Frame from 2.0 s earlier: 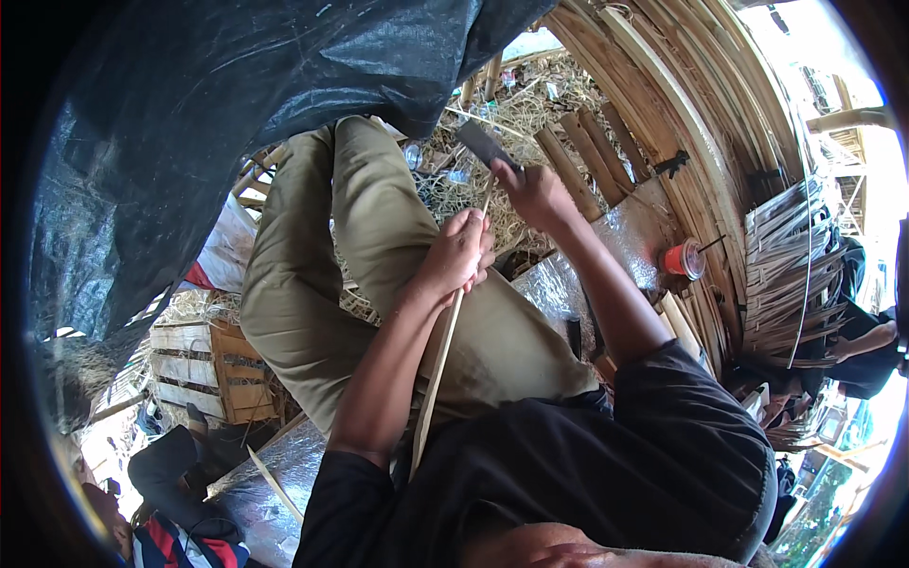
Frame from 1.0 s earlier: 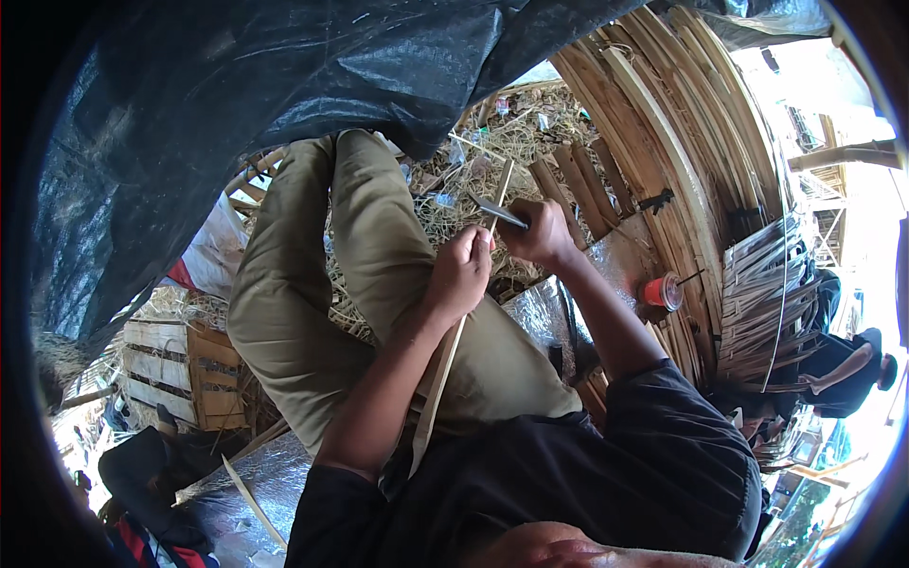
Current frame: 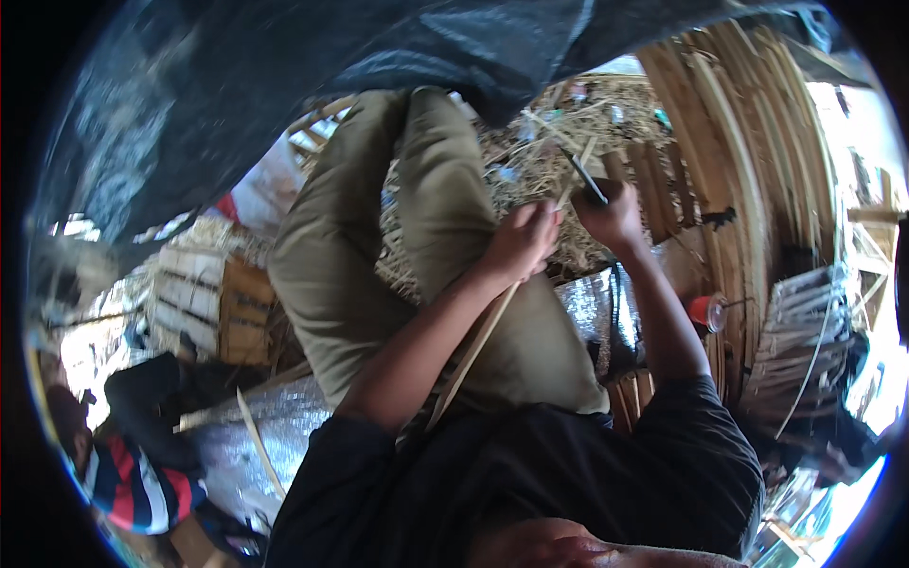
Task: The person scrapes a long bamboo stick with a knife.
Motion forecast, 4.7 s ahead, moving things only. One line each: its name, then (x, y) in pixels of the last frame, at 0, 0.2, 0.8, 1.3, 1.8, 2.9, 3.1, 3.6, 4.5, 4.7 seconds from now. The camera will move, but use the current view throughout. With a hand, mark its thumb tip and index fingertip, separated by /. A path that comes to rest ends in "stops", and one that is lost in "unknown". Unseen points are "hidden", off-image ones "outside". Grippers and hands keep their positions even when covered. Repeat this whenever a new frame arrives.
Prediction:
broad-bladed knife with metal handle: (596, 193) (573, 193) (601, 148) (574, 198) (628, 152) (601, 217) (578, 208) (637, 158) (619, 154) (649, 151)
left hand: (552, 203)/(556, 227) (542, 197)/(547, 220) (552, 198)/(556, 222) (549, 206)/(546, 223) (559, 221)/(557, 233) (567, 207)/(567, 230) (564, 205)/(562, 229) (564, 210)/(560, 228) (564, 203)/(563, 224) (561, 196)/(561, 216)
right hand: (579, 190)/(584, 194) (553, 189)/(560, 188) (594, 155)/(601, 155) (562, 200)/(567, 196) (611, 149)/(619, 163) (591, 218)/(596, 217) (576, 216)/(580, 213) (618, 147)/(617, 152) (613, 156)/(615, 159) (645, 150)/(649, 154)

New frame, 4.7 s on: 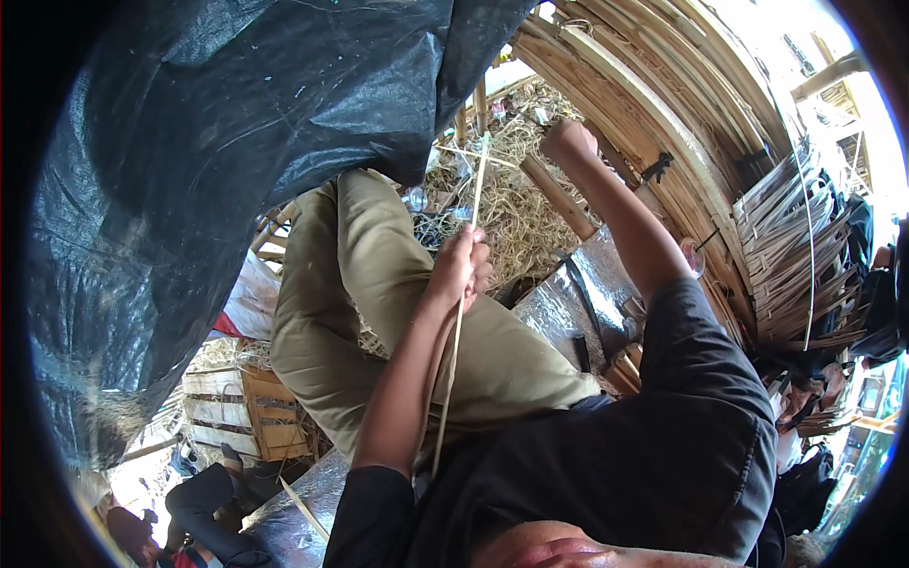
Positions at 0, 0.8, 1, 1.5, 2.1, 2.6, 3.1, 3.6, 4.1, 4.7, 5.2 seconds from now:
long thin bamboo stick: (462, 302) (474, 301) (471, 302) (475, 301) (467, 296) (472, 308) (478, 290) (470, 302) (478, 298) stops
broad-bladed knife with metal handle: (560, 139) (536, 158) (564, 141) (510, 204) (537, 146) (512, 187) (539, 164) (496, 210) (539, 131) (502, 155) (520, 136)
left hand: (476, 223)/(483, 241) (484, 232)/(493, 246) (484, 232)/(493, 246) (490, 230)/(486, 245) (476, 218)/(485, 239) (488, 230)/(492, 249) (484, 217)/(502, 238) (469, 218)/(479, 236) (483, 217)/(492, 237) stops
right hand: (554, 141)/(561, 143) (527, 164)/(531, 168) (560, 146)/(565, 147) (506, 208)/(512, 205) (527, 153)/(534, 151) (513, 178)/(523, 185) (532, 173)/(539, 171) (499, 212)/(500, 209) (534, 139)/(542, 137) (496, 143)/(524, 165) (506, 146)/(531, 168)

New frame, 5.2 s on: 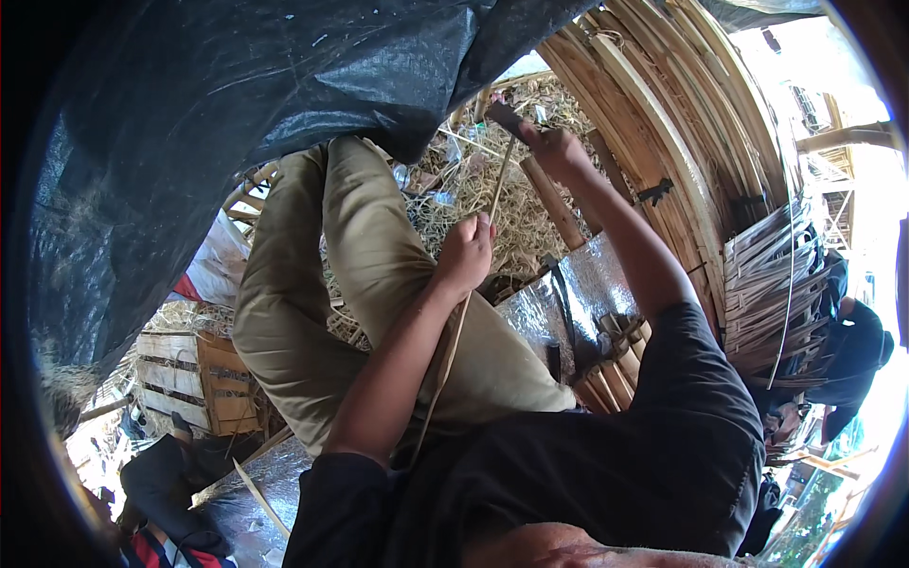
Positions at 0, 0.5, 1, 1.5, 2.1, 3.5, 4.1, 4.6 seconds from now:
broad-bladed knife with metal handle: (531, 136) (530, 143) (512, 161) (505, 187) (499, 194) (548, 189) (544, 128) (532, 138)
left hand: (484, 215)/(488, 238) (481, 220)/(486, 241) (478, 220)/(484, 243) (476, 224)/(483, 246) (475, 223)/(482, 245) (496, 235)/(498, 257) (475, 222)/(481, 245) (468, 224)/(474, 247)
right hand: (515, 143)/(535, 170) (519, 138)/(535, 172) (510, 150)/(528, 182) (504, 167)/(527, 197) (498, 179)/(519, 194) (522, 171)/(530, 188) (534, 125)/(546, 146) (521, 135)/(536, 157)

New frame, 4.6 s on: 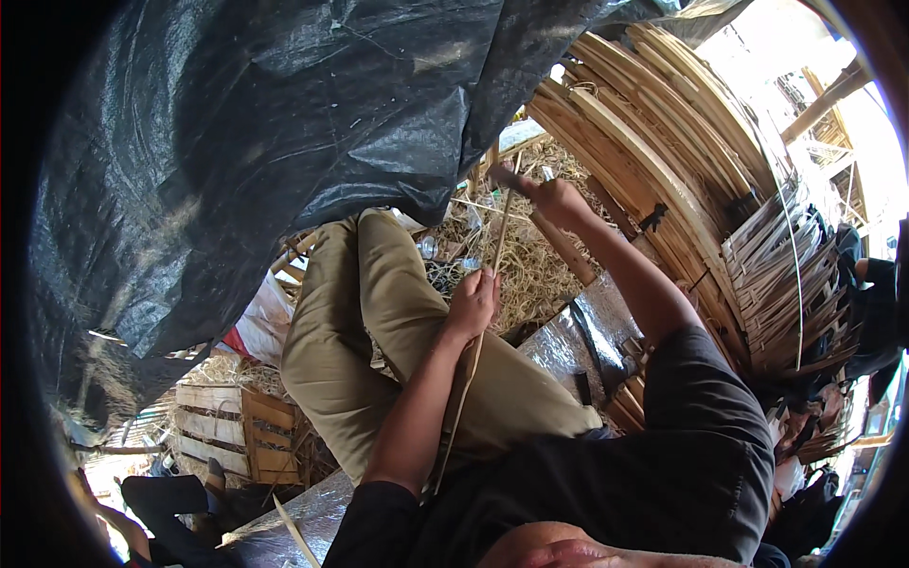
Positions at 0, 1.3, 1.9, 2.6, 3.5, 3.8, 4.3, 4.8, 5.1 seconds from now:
broad-bladed knife with metal handle: (531, 190) (517, 229) (514, 237) (532, 217) (530, 222) (512, 237) (519, 257) (513, 259) (535, 245)
right hand: (520, 188)/(538, 207) (519, 215)/(527, 212) (514, 219)/(529, 240) (521, 214)/(530, 225) (517, 214)/(529, 240) (504, 232)/(527, 261) (516, 233)/(521, 271) (513, 234)/(525, 281) (532, 214)/(533, 262)

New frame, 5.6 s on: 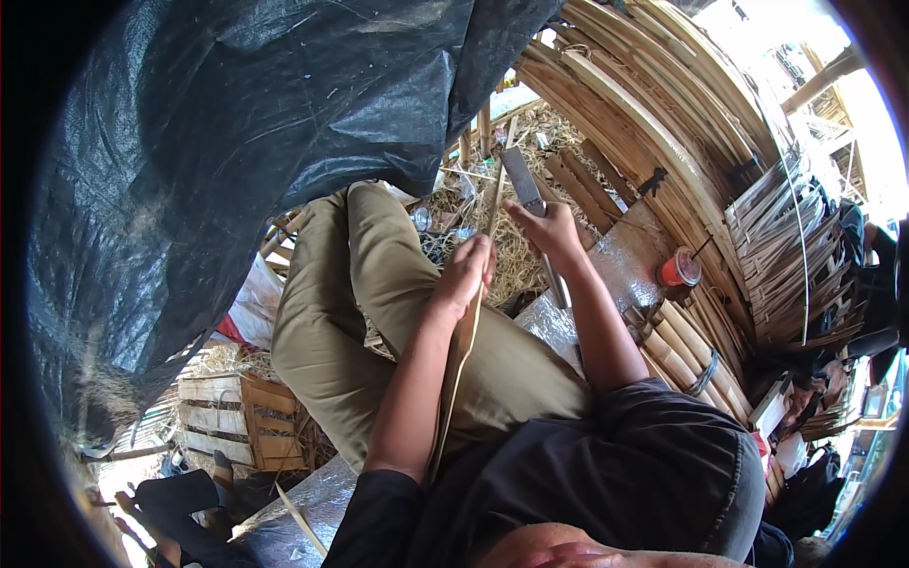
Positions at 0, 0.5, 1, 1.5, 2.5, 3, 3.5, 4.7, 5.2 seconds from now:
long thin bamboo stick: (479, 293) (505, 293) (477, 298) (477, 299) (476, 302) (485, 317) (482, 318) (482, 322) (480, 326)
broad-bladed knife with metal handle: (537, 212) (555, 192) (598, 150) (609, 175) (581, 158) (585, 165) (556, 201) (552, 229) (553, 233)
left hand: (488, 237)/(495, 254) (513, 256)/(521, 278) (484, 239)/(491, 252) (488, 243)/(495, 256) (487, 246)/(494, 262) (512, 261)/(515, 279) (511, 258)/(514, 278) (513, 270)/(514, 288) (517, 270)/(515, 287)
right hand: (508, 210)/(527, 225) (531, 188)/(539, 202) (584, 145)/(587, 149) (596, 172)/(607, 170) (570, 160)/(571, 167) (579, 155)/(584, 182) (552, 194)/(571, 215) (551, 221)/(574, 250) (552, 228)/(574, 257)

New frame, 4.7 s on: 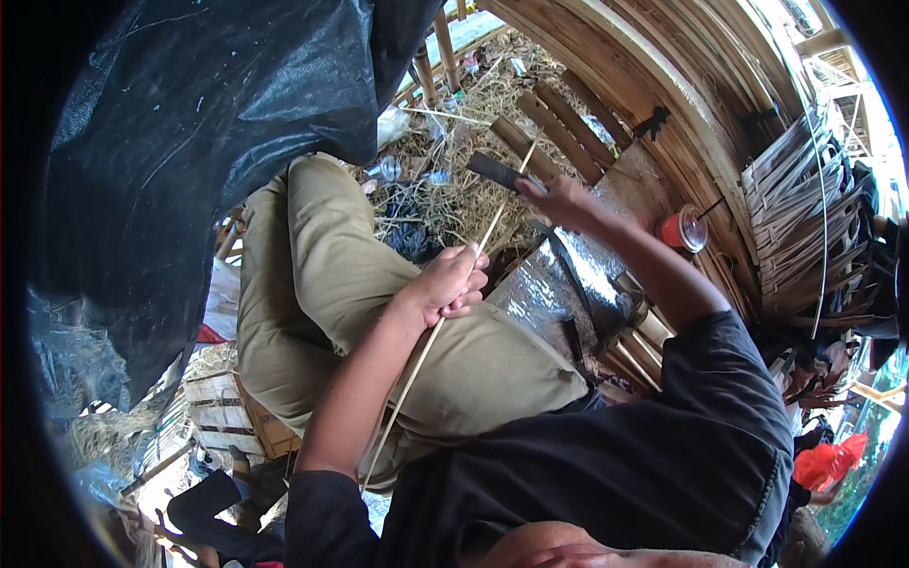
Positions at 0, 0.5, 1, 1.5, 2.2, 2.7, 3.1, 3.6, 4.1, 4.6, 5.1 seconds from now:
broad-bladed knife with metal handle: (527, 186) (527, 191) (538, 189) (543, 191) (539, 204) (535, 206) (536, 198) (528, 201) (529, 203) (524, 211) (521, 214)
right hand: (524, 178)/(555, 209) (526, 187)/(555, 218) (533, 184)/(561, 203) (541, 189)/(569, 220) (539, 194)/(565, 232) (538, 197)/(561, 231) (532, 201)/(558, 240) (530, 210)/(547, 239) (521, 208)/(551, 248) (501, 222)/(548, 245) (512, 211)/(546, 249)

